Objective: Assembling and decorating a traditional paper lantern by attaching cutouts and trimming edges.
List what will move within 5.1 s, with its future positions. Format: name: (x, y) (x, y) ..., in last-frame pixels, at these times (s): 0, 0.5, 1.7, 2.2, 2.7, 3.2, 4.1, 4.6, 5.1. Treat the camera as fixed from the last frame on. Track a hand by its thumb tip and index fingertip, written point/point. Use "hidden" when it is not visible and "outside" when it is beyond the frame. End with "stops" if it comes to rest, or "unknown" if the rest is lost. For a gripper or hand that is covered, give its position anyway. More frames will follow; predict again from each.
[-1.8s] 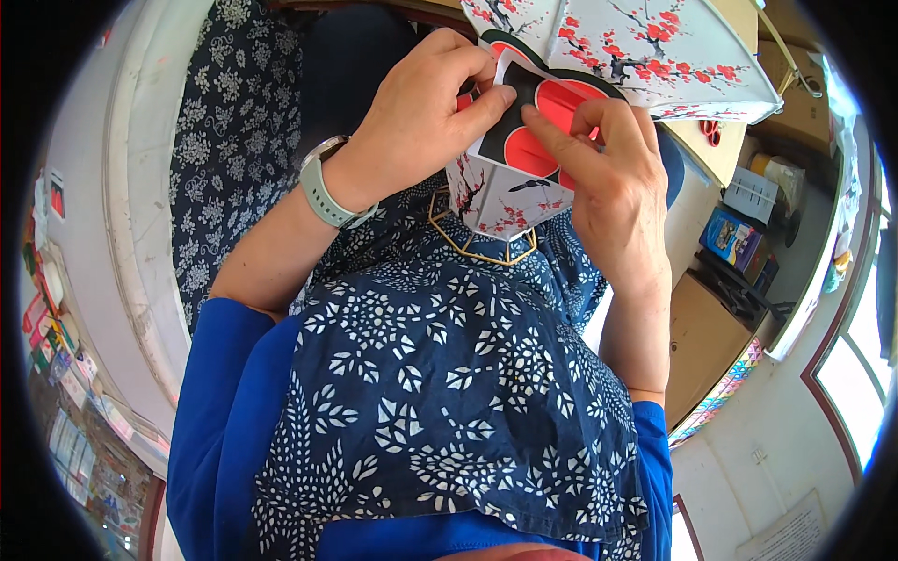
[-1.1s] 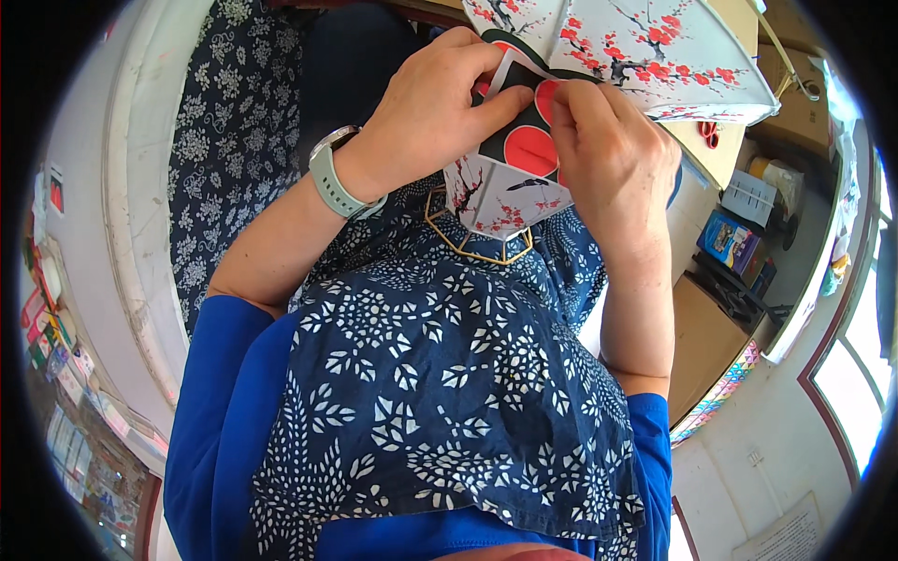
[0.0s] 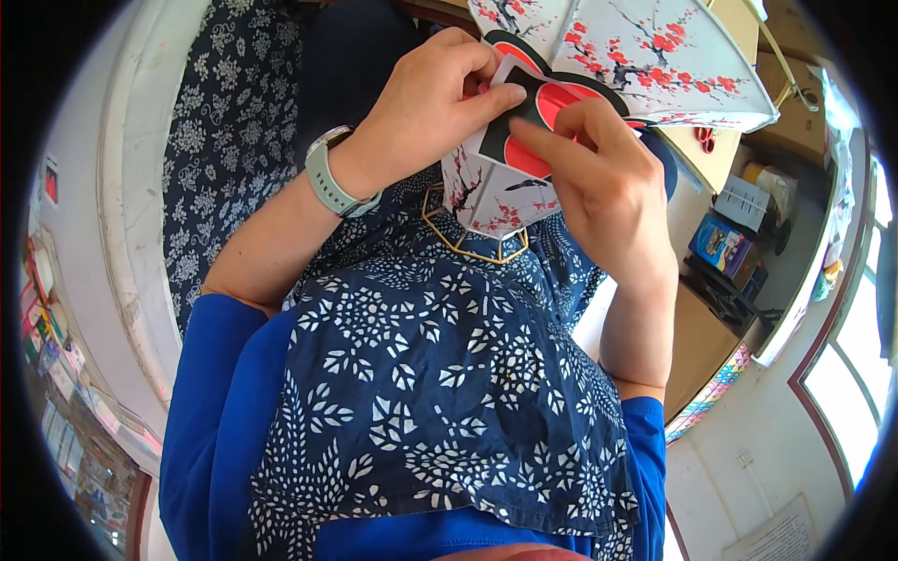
plum blossom paper lantern: (561, 91) (556, 91) (574, 99) (561, 89) (555, 65) (580, 103) (564, 96) stops
black paper cutout with red circles: hidden hidden hidden hidden hidden outside outside outside (512, 327)
left hand: (520, 99)/(490, 85) (511, 95)/(493, 79) (524, 94)/(492, 77) (438, 75)/(419, 41) (477, 206)/(451, 106) (489, 177)/(519, 156) outside outside (419, 307)/(410, 300)
right hand: (569, 151)/(531, 117) (552, 147)/(527, 121) (623, 187)/(606, 141) (649, 159)/(647, 136) (585, 164)/(556, 135) (529, 242)/(601, 206) (586, 213)/(595, 200) (607, 248)/(608, 236) (624, 286)/(492, 260)

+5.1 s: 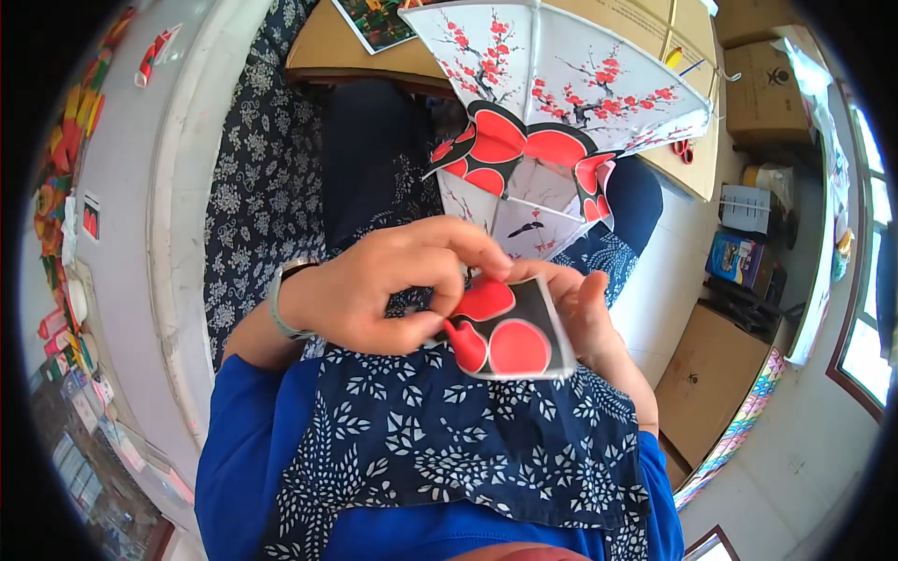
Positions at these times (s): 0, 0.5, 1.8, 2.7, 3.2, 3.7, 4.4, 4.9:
black paper cutout with red circles: (505, 330) (514, 314) (547, 175) (548, 171) (547, 173) stops
left hand: (425, 322)/(415, 313) (487, 336)/(516, 288) (504, 169)/(489, 161) (502, 181)/(497, 165) (507, 177)/(499, 163) (502, 180)/(498, 164) (517, 145)/(501, 132) (518, 145)/(501, 130)
right hand: (599, 278)/(487, 282) (541, 316)/(532, 299) (582, 184)/(590, 189) (585, 199)/(600, 181) (586, 199)/(602, 179) (582, 200)/(601, 179) (574, 165)/(584, 159) (574, 159)/(583, 157)

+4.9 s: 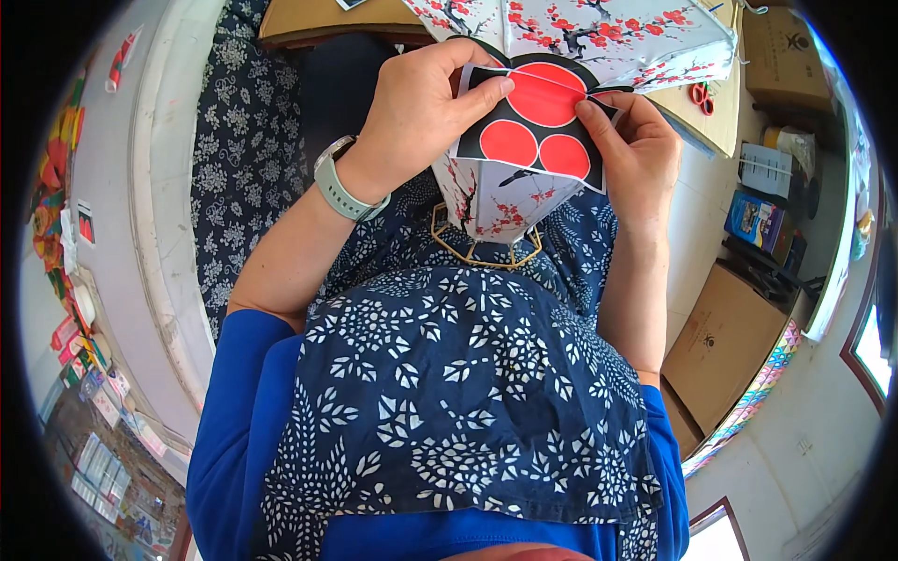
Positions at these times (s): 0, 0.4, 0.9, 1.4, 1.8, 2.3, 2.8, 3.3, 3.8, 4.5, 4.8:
left hand: (509, 89)/(490, 75) (503, 87)/(487, 73) (509, 87)/(489, 73) (496, 94)/(479, 71) (479, 167)/(490, 143) (462, 170)/(480, 156) (466, 168)/(475, 153) (471, 156)/(488, 138) (478, 147)/(485, 133) (482, 137)/(485, 130) (489, 123)/(492, 116)
right hand: (578, 104)/(588, 103) (578, 105)/(589, 103) (577, 103)/(589, 101) (596, 122)/(611, 110) (524, 194)/(515, 143) (536, 214)/(533, 154) (587, 204)/(605, 175) (589, 180)/(597, 163) (588, 175)/(599, 161) (593, 170)/(602, 161) (598, 162)/(605, 155)

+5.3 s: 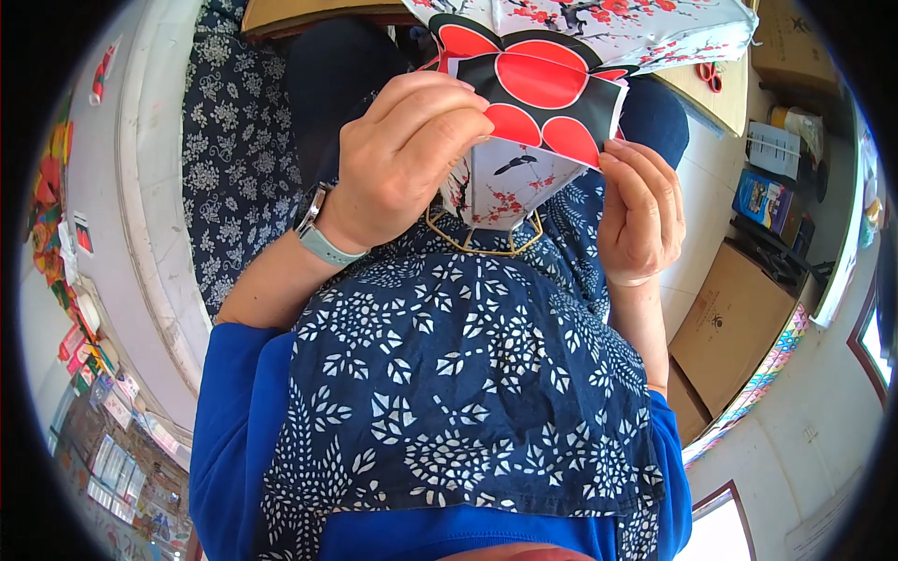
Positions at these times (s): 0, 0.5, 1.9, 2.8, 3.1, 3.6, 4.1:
black paper cutout with red circles: (540, 104) (540, 106) (527, 94) (509, 88) (519, 96) (531, 101) (530, 99)
left hand: (477, 132)/(480, 115) (472, 143)/(483, 122) (470, 162)/(492, 141) (471, 158)/(482, 142) (472, 156)/(481, 139) (461, 107)/(438, 86) (500, 80)/(469, 70)
right hand: (601, 165)/(607, 152) (600, 174)/(600, 156) (550, 173)/(520, 128) (517, 123)/(515, 112) (539, 127)/(543, 120) (612, 121)/(612, 119) (563, 97)/(581, 110)

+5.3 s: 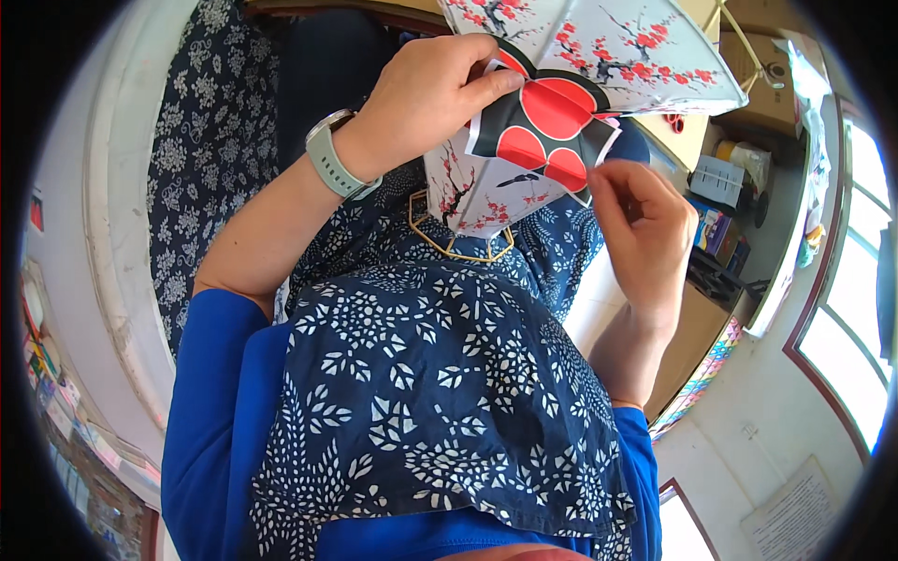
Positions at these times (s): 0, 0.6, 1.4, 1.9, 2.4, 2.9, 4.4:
left hand: (511, 81)/(486, 75) (516, 79)/(495, 79) (514, 79)/(492, 77) (519, 87)/(497, 72) (504, 88)/(492, 72) (488, 152)/(529, 143) (451, 121)/(491, 95)
right hand: (587, 184)/(588, 173) (534, 120)/(538, 96) (588, 141)/(564, 108) (567, 124)/(561, 113) (610, 151)/(604, 135) (588, 186)/(587, 166) (607, 179)/(588, 127)

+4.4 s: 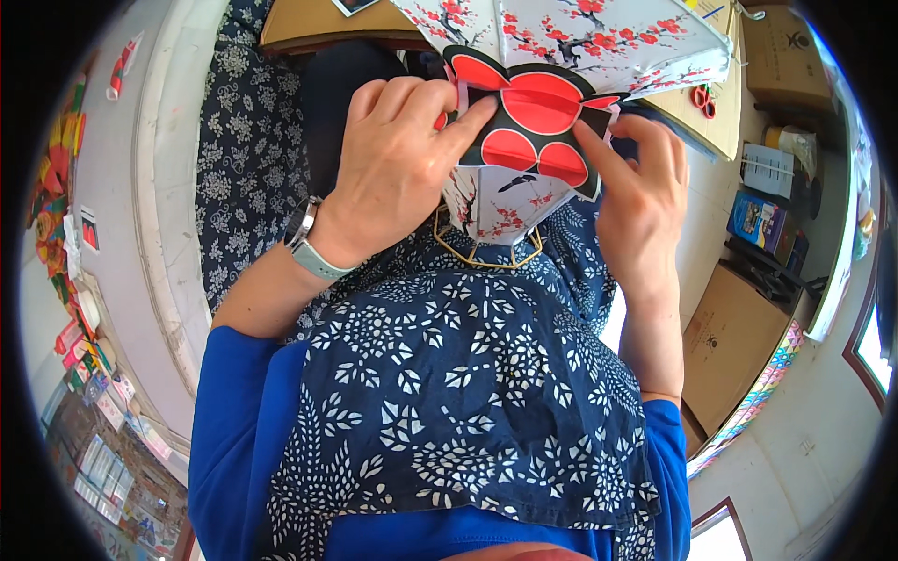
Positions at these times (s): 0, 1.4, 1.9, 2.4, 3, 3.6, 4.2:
plum blossom paper lantern: (542, 93) (486, 89) (520, 98) (519, 99) (512, 125) (513, 110) (531, 91)
black paper cutout with red circles: (536, 130) (479, 120) (530, 134) (533, 139) (510, 139) (499, 112) (523, 101)
red-handled scissors: (703, 100) (696, 81) (727, 109) (629, 167) (621, 140) (625, 119) (643, 116)
left hand: (448, 136)/(482, 104) (359, 137)/(387, 120) (506, 102)/(533, 75) (531, 101)/(529, 97) (561, 99)/(556, 94) (578, 77)/(559, 69) (583, 60)/(581, 52)
right hand: (623, 175)/(590, 121) (682, 83)/(698, 92) (715, 121)/(723, 120) (646, 218)/(651, 146) (656, 173)/(653, 136) (669, 153)/(658, 124) (692, 157)/(688, 111)

